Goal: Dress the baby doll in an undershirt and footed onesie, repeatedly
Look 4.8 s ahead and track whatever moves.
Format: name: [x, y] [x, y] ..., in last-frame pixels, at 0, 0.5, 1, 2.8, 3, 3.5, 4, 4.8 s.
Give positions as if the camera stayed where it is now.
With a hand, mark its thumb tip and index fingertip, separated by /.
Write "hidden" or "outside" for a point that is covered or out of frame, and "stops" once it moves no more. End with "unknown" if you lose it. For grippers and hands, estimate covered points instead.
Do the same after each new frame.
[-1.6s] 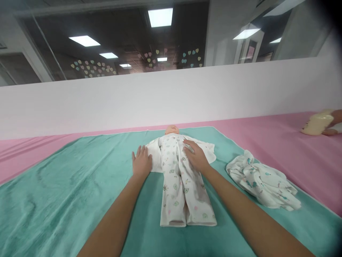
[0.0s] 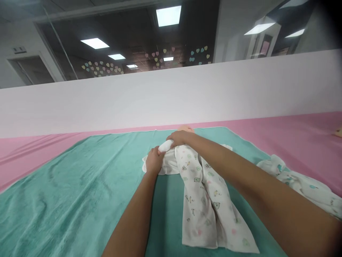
baby doll with white cloth body: [186, 148] [186, 147] [192, 147] [166, 146] [170, 147] [179, 149] [180, 153] [180, 153]
white baby undershirt: [168, 165] [167, 163] [216, 158] [208, 156] [210, 157] [219, 160] stops
white baby pants with pastel print: [205, 196] [205, 196] [205, 196] [205, 196] [205, 196] [205, 196] [191, 192] [195, 210]
left hand: [163, 152]/[159, 146] [161, 153]/[156, 147] [201, 143]/[199, 139] [184, 137]/[183, 136] [194, 138]/[194, 135] [177, 143]/[173, 141] [175, 164]/[167, 146] [173, 192]/[166, 165]
right hand: [171, 147]/[168, 143] [211, 141]/[210, 137] [215, 146]/[217, 145] [239, 136]/[231, 138] [241, 137]/[233, 141] [222, 140]/[221, 140] [192, 152]/[194, 146] [202, 179]/[202, 167]

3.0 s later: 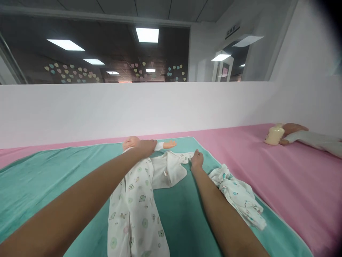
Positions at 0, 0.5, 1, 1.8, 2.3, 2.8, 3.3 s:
baby doll with white cloth body: [135, 161] [144, 163] [145, 166] stops
white baby pants with pastel print: [135, 211] [135, 211] [125, 221] outside outside outside outside
left hand: [155, 152]/[155, 149] [135, 159]/[134, 156] [127, 183]/[125, 162] [117, 216]/[120, 185] [120, 196]/[117, 198] [120, 241]/[118, 229] outside/[122, 245]
right hand: [197, 149]/[193, 152] [180, 152]/[181, 152] [151, 166]/[155, 160] [152, 195]/[157, 182] [154, 185]/[158, 190] [146, 228]/[151, 218] outside/[151, 232]

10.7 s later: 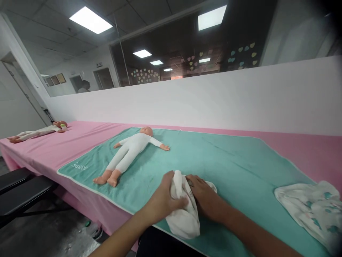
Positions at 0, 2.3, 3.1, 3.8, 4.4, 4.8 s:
white undershirt with teal print: [310, 207] [310, 207] [205, 174] [212, 200] [207, 196] [214, 199]
white baby pants with teal print: [328, 221] [328, 221] [328, 221] outside outside outside
left hand: [182, 198]/[177, 174] [167, 199]/[175, 194] [219, 164]/[221, 162] [192, 173]/[188, 172] [192, 182]/[193, 167] [223, 210]/[231, 212]
right hand: [188, 200]/[180, 190] outside [302, 170]/[313, 182] outside [260, 234]/[253, 224] [287, 217]/[308, 231]

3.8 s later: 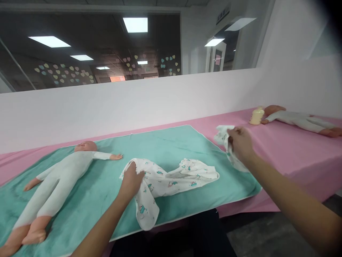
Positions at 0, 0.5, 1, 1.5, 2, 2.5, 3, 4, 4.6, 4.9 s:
white undershirt with teal print: [166, 183] [161, 182] [165, 181] [142, 158] [147, 209] [148, 213] [131, 220] [153, 162] stops
white baby pants with teal print: [233, 146] [227, 161] stops
left hand: [142, 170]/[139, 171] [143, 178]/[141, 165] [168, 185]/[173, 183] [126, 182]/[141, 180] [126, 251]/[132, 242] [145, 175]/[140, 181] [104, 199]/[96, 203] [138, 150]/[133, 152] [152, 162]/[153, 157] [148, 162]/[148, 157]
right hand: [228, 130]/[234, 133] [189, 186]/[186, 183] [196, 168]/[204, 170] [98, 81]/[92, 104] [171, 179]/[174, 178] [161, 190]/[164, 190] [172, 174]/[182, 167] [169, 142]/[172, 143] [154, 160]/[152, 156] [157, 156]/[162, 151]

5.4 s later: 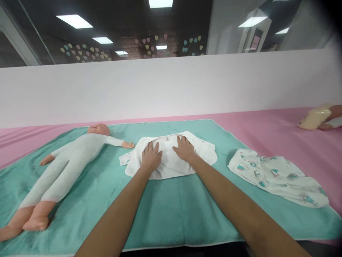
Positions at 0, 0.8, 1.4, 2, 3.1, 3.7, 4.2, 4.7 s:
baby doll with white cloth body: [81, 151] [81, 151] [81, 151] [81, 151] [79, 152] [74, 148] [160, 147] [179, 153]
left hand: [161, 151]/[157, 142] [164, 152]/[164, 148] [166, 145]/[162, 139] [166, 159]/[162, 151] [61, 153]/[63, 156] [64, 149]/[73, 149] [152, 159]/[146, 147] [170, 160]/[167, 154]
right hand: [174, 146]/[179, 136] [176, 145]/[175, 139] [171, 145]/[174, 138] [170, 157]/[171, 148] unknown

